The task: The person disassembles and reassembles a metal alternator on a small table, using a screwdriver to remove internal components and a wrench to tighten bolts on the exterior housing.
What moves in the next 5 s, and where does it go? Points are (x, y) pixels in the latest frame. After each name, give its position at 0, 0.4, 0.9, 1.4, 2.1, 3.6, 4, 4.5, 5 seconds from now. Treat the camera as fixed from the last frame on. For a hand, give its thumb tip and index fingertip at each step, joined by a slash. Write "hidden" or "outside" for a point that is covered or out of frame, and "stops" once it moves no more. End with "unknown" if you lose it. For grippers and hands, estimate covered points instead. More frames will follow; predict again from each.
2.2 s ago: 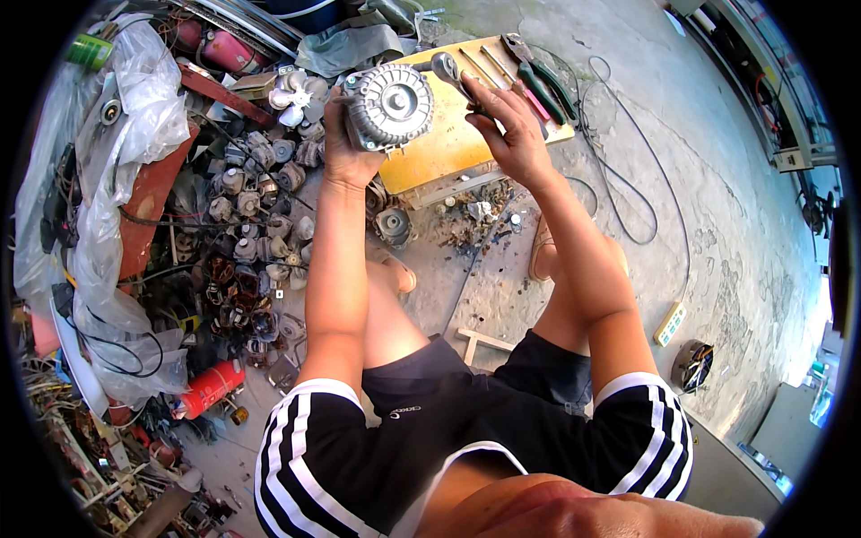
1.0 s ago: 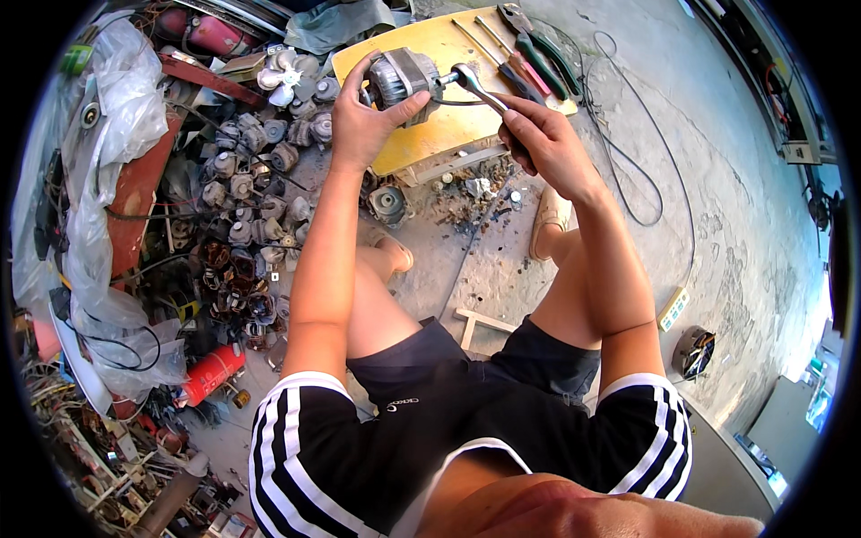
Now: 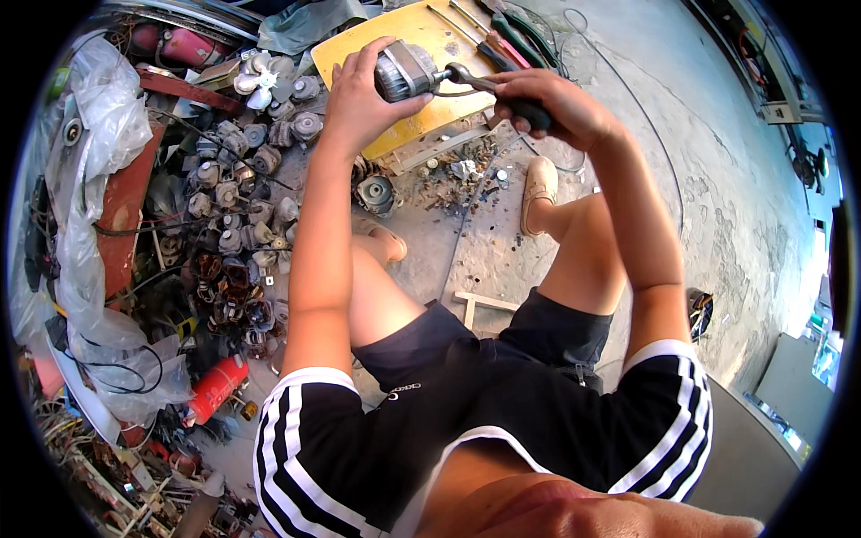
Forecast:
silver metal alternator with black cable: (405, 71) (418, 67) (387, 55) (388, 55) (386, 57) (390, 57) (382, 60) (380, 72) (400, 94)
ratchet wrench with black handle: (495, 91) (504, 85) (468, 69) (467, 79) (450, 61) (452, 43) (442, 70) (446, 73) (455, 61)
left hand: (426, 102)/(390, 38) (442, 100)/(408, 37) (419, 83)/(372, 34) (417, 84)/(375, 38) (409, 69)/(365, 40) (417, 73)/(372, 34) (404, 74)/(358, 37) (397, 77)/(360, 53) (351, 46)/(402, 57)
right hand: (499, 84)/(482, 91) (486, 77)/(496, 87) (460, 74)/(442, 61) (458, 79)/(448, 66) (442, 65)/(436, 51) (431, 34)/(437, 50) (436, 86)/(436, 52) (451, 89)/(438, 53) (455, 65)/(437, 33)

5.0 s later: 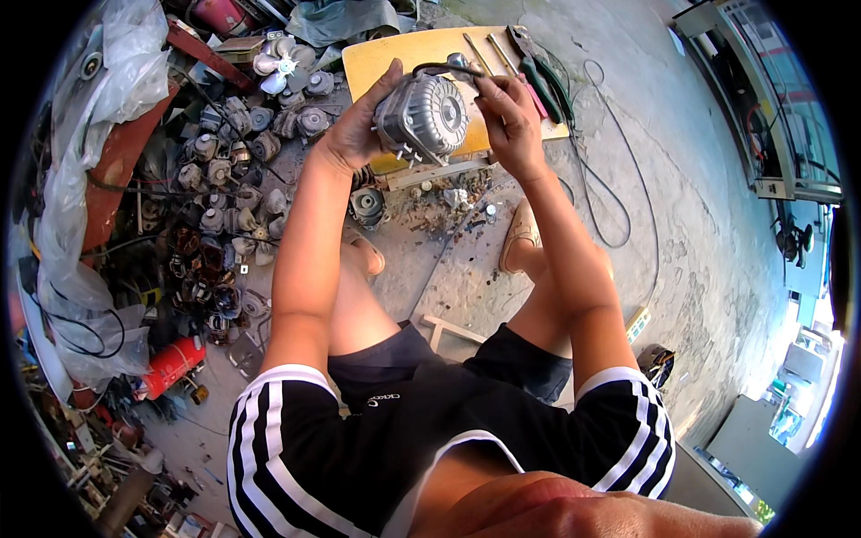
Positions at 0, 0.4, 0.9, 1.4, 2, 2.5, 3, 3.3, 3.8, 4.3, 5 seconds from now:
silver metal alternator with black cable: (422, 117) (399, 77) (398, 77) (410, 84) (421, 94) (418, 97) (412, 79) (421, 79) stops
ratchet wrench with black handle: (482, 97) (521, 81) (481, 111) (491, 124) (503, 139) (499, 134) (479, 114) (491, 112) (495, 85) (486, 102) (493, 118)
left hand: (389, 59)/(433, 80) (367, 47)/(398, 57) (381, 50)/(394, 56) (400, 58)/(401, 55) (425, 75)/(399, 65) (420, 76)/(394, 67) (427, 83)/(404, 35) (446, 109)/(413, 43) (456, 101)/(422, 45) (443, 74)/(418, 43) (439, 114)/(410, 40)
right hand: (480, 101)/(473, 67) (516, 84)/(514, 60) (485, 120)/(470, 95) (494, 127)/(474, 110) (503, 133)/(491, 143) (502, 121)/(486, 133) (481, 102)/(467, 113) (482, 99)/(479, 112) (475, 89)/(482, 100) (481, 111)/(472, 110) (475, 109)/(477, 124)

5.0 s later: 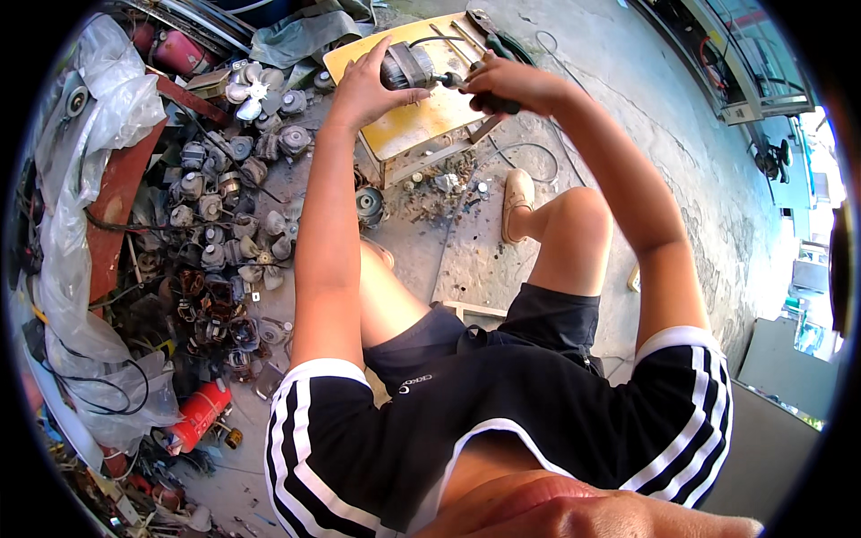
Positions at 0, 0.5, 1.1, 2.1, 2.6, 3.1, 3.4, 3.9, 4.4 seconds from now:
silver metal alternator with black cable: (406, 67) (407, 69) (402, 73) (424, 72) (404, 62) (416, 65) (419, 70) (414, 65) (431, 78)
ratchet wrench with black handle: (478, 91) (482, 79) (452, 115) (483, 90) (489, 98) (499, 103) (499, 108) (488, 106) (493, 63)
left hand: (428, 97)/(385, 37) (427, 99)/(390, 44) (424, 98)/(389, 45) (437, 73)/(413, 52) (423, 85)/(381, 41) (437, 93)/(397, 38) (437, 99)/(402, 43) (438, 88)/(393, 46) (408, 52)/(420, 60)
right hand: (460, 87)/(464, 100) (465, 76)/(473, 87) (446, 119)/(453, 92) (481, 79)/(467, 60) (485, 81)/(465, 78) (492, 86)/(478, 96) (488, 94)/(480, 107) (479, 91)/(462, 88) (485, 65)/(481, 37)

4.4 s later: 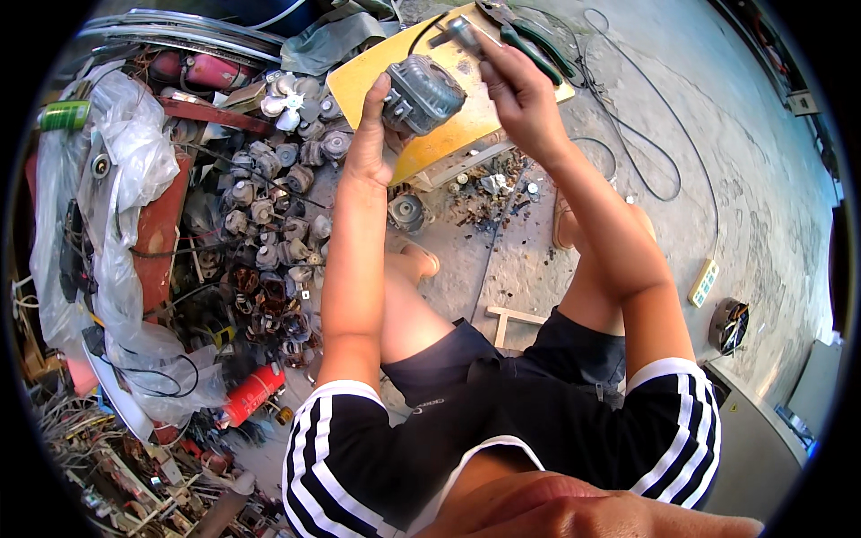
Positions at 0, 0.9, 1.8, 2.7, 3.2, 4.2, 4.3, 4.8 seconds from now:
silver metal alternator with black cable: (422, 95) (401, 89) (407, 99) (395, 94) (394, 93) (409, 91) (408, 91) (399, 90)
ratchet wrench with black handle: (490, 67) (491, 124) (489, 125) (477, 124) (475, 119) (478, 104) (479, 103) (466, 111)
left hand: (382, 76)/(415, 73) (384, 78)/(389, 74) (391, 75)/(403, 91) (396, 89)/(348, 63) (422, 111)/(372, 67) (433, 111)/(386, 62) (431, 111)/(383, 63) (425, 114)/(378, 65)
right hand: (480, 71)/(469, 38) (476, 110)/(464, 113) (476, 118)/(462, 102) (460, 112)/(451, 88) (459, 108)/(448, 84) (469, 103)/(471, 109) (469, 102)/(469, 106) (459, 109)/(445, 86)

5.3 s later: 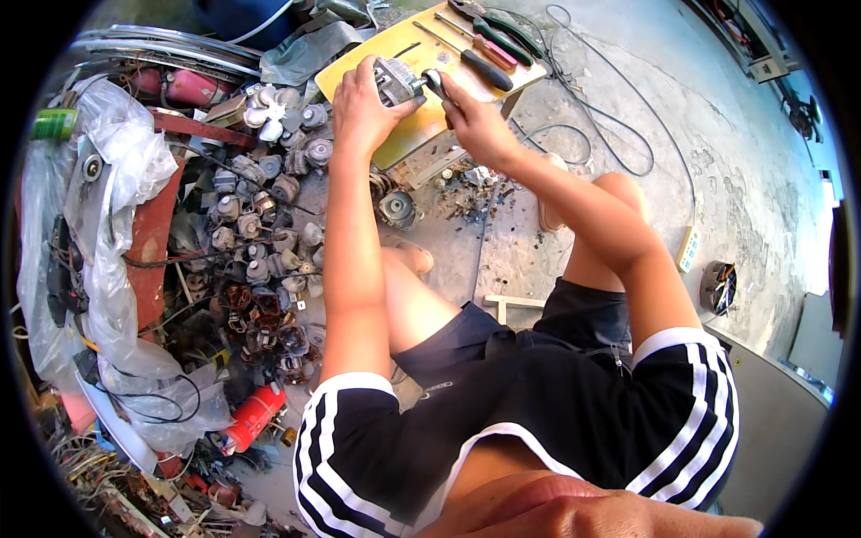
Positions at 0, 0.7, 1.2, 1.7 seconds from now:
ratchet wrench with black handle: (457, 110) (466, 106) (482, 100) (467, 115)
right hand: (444, 105)/(439, 73) (455, 103)/(447, 76) (458, 87)/(447, 81) (460, 112)/(460, 77)

